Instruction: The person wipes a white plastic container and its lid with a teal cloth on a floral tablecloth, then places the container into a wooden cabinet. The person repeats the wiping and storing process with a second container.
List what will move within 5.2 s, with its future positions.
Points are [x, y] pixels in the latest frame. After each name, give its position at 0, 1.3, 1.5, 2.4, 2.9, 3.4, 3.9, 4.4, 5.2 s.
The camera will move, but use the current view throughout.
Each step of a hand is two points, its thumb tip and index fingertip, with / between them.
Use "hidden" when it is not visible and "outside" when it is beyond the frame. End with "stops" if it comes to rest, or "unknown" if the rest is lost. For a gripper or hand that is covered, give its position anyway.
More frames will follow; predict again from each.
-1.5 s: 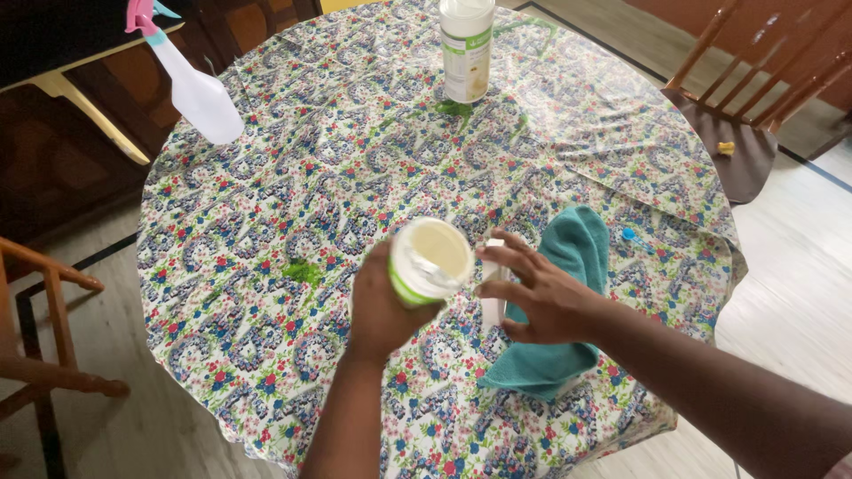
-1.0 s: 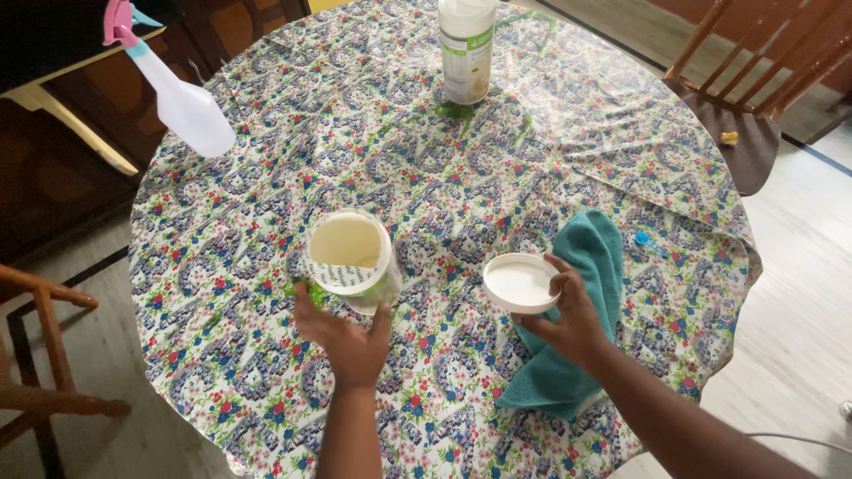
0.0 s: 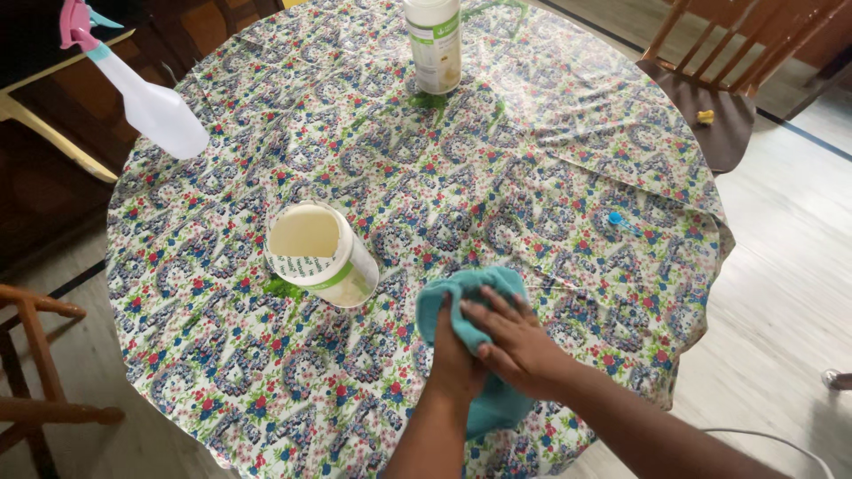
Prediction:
white container with green label: [324, 255] [324, 255] [324, 255] [324, 255] [324, 255] [324, 255] [324, 255] [324, 255] [348, 238]
white plastic lid: hidden [473, 263] [483, 263] [523, 262] [547, 283] [560, 265] [485, 304] [466, 293] [531, 237]
teal cloth: [477, 333] [480, 346] [487, 352] [544, 324] [552, 322] [550, 343] [522, 379] [500, 388] [550, 362]
left hand: [445, 294]/[490, 284] [470, 251]/[483, 241] [485, 258]/[497, 244] [504, 261]/[518, 253] [539, 291]/[558, 285] [494, 247]/[517, 224] [468, 272]/[470, 243] [459, 265]/[458, 239] [389, 276]/[302, 241]
right hand: [483, 342]/[468, 304] [499, 327]/[481, 297] [487, 341]/[481, 280] [572, 221]/[557, 221] [545, 258]/[527, 246] [583, 264]/[558, 257] [501, 318]/[503, 320] [489, 355]/[475, 320] [561, 288]/[564, 266]

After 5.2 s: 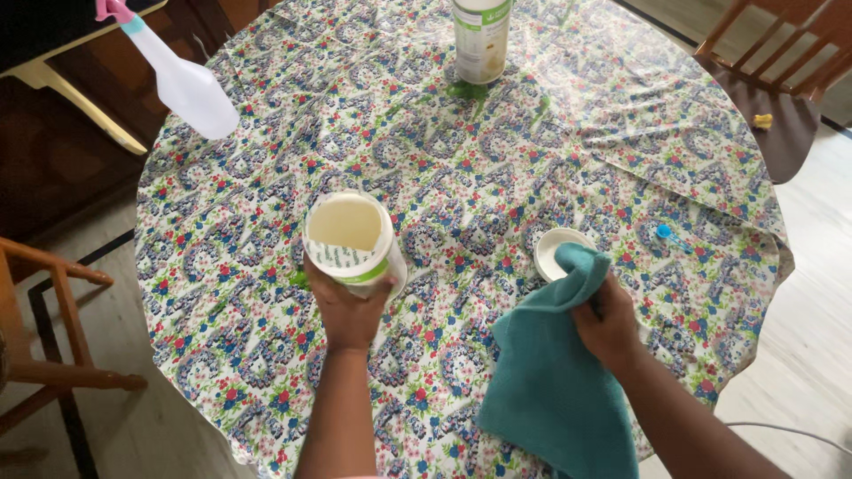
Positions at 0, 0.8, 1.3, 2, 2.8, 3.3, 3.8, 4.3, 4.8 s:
white container with green label: [354, 249] [455, 267] [430, 245] [528, 298] [540, 312] [461, 284] [509, 292] [507, 266] [545, 285]
teal cloth: [559, 373] [512, 350] [494, 360] [564, 333] [564, 351] [528, 336] [546, 355] [525, 331] [536, 360]
left hand: [396, 281]/[307, 242] [467, 269]/[472, 246] [445, 253]/[391, 232] [489, 264]/[496, 246] [486, 250]/[513, 222] [399, 229]/[447, 209] [430, 264]/[474, 229] [468, 259]/[465, 232] [453, 242]/[481, 244]
right hand: [572, 296]/[576, 273] [504, 274]/[501, 238] [483, 337]/[472, 281] [598, 237]/[590, 181] [604, 224]/[565, 216] [534, 312]/[519, 252] [575, 230]/[521, 216] [526, 288]/[534, 219] [578, 271]/[591, 197]

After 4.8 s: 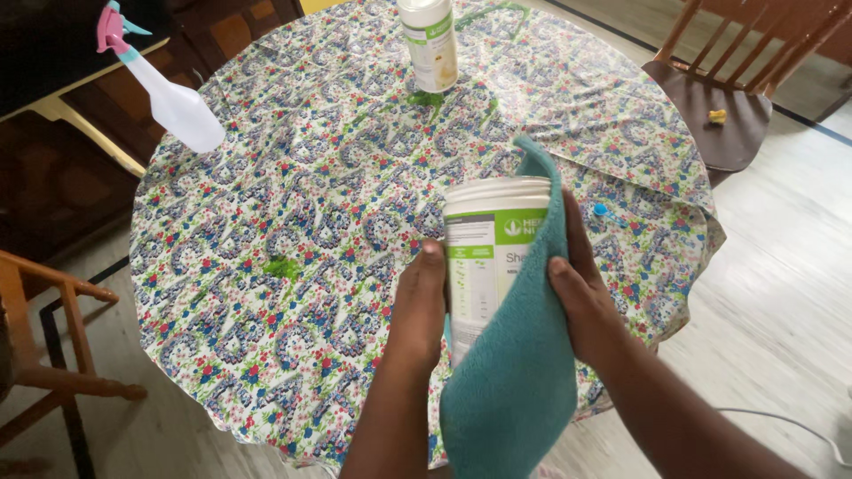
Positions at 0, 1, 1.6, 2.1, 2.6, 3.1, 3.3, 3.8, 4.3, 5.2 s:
white container with green label: [493, 259] [461, 250] [505, 257] [479, 264] [450, 282] [476, 338] [457, 309] [445, 298] [399, 280] [455, 286]
white plastic lid: [507, 251] [507, 251] [507, 251] [507, 251] [507, 251] [507, 251] [507, 251] [508, 250] [508, 249] [490, 320]
teal cloth: [519, 353] [509, 329] [549, 367] [527, 395] [526, 400] [501, 307] [505, 294] [529, 310] [567, 279] [567, 279]
left hand: [438, 246]/[467, 249] [476, 257]/[452, 231] [479, 267]/[465, 242] [483, 312]/[410, 252] [486, 326]/[415, 270] [496, 387]/[460, 284] [498, 341]/[445, 275] [473, 328]/[415, 275] [432, 312]/[366, 270] [470, 326]/[424, 255]
right hand: [551, 265]/[563, 199] [499, 301]/[499, 232] [532, 264]/[523, 220] [516, 334]/[495, 318] [511, 346]/[506, 357] [546, 352]/[532, 319] [499, 330]/[500, 321] [576, 285]/[549, 254] [522, 289]/[519, 258] [497, 349]/[497, 288]

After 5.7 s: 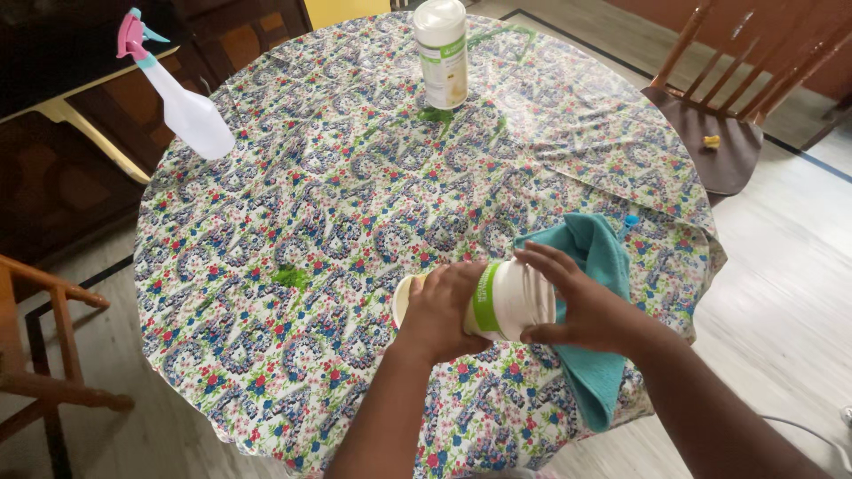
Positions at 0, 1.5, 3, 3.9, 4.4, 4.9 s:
white container with green label: [475, 301] [473, 294] [466, 277] [480, 293] [464, 305] [445, 285]
white plastic lid: [537, 298] [528, 294] [486, 254] [521, 290] [493, 296] [461, 250]
left hand: [486, 344]/[479, 264] [495, 336]/[484, 256] [512, 306]/[447, 248] [499, 337]/[481, 259] [492, 350]/[481, 273] [464, 335]/[482, 269]
right hand: [527, 341]/[516, 251] [517, 296]/[539, 267] [483, 230]/[487, 202] [530, 287]/[535, 249] [506, 329]/[513, 257] [550, 360]/[576, 332]

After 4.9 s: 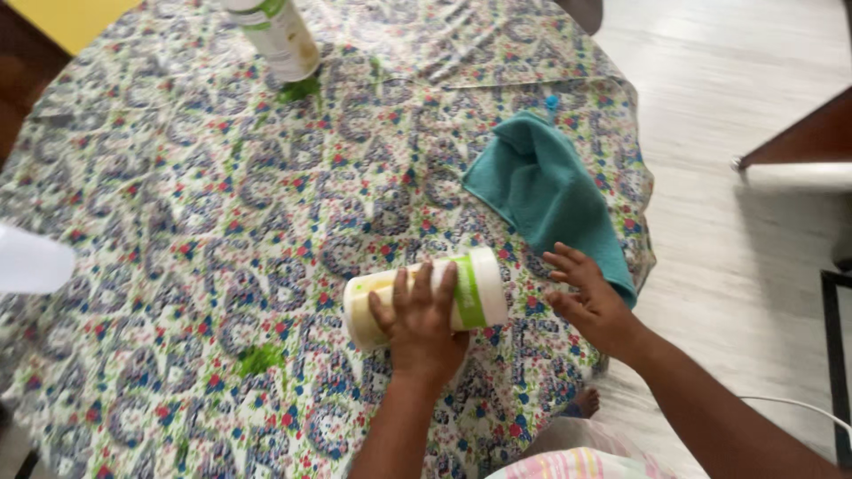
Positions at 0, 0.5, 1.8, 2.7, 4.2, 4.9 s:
white container with green label: [423, 298] [639, 330] outside outside hidden hidden
white plastic lid: [489, 286] [649, 244] outside outside hidden hidden
left hand: [467, 326]/[449, 263] [665, 317]/[602, 256] outside outside outside outside/[786, 448]
right hand: [546, 295]/[544, 257] [706, 339]/[694, 263] outside outside outside outside

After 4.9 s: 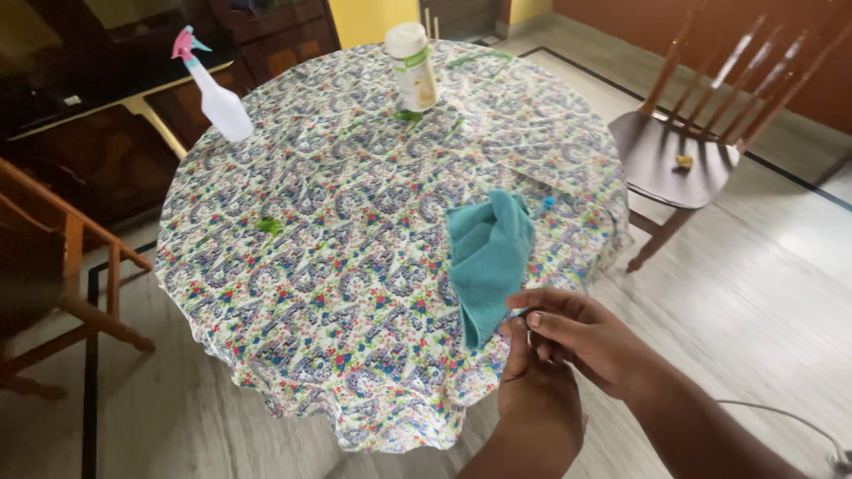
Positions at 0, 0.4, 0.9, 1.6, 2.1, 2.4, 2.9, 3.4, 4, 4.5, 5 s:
white container with green label: [413, 68] [413, 68] [413, 68] [413, 68] [424, 37] [416, 26] [408, 74] [400, 176] [397, 207] [399, 214] [403, 210]
left hand: [580, 412]/[550, 353] [511, 304]/[495, 275] [449, 247]/[439, 243] [446, 243]/[421, 246] [440, 242]/[417, 255] [439, 234]/[417, 247] [434, 220]/[432, 222] [427, 204]/[421, 172] [426, 213]/[416, 194] [434, 229]/[416, 193] [428, 227]/[420, 203]
right hand: [535, 321]/[515, 307] [506, 284]/[498, 283] [504, 184]/[509, 165] [499, 76]/[512, 22] [487, 59]/[499, 38] [478, 68]/[489, 24] [452, 133]/[470, 80] [456, 183]/[466, 185] [459, 198]/[456, 213] [440, 191]/[444, 202] [459, 203]/[454, 200]

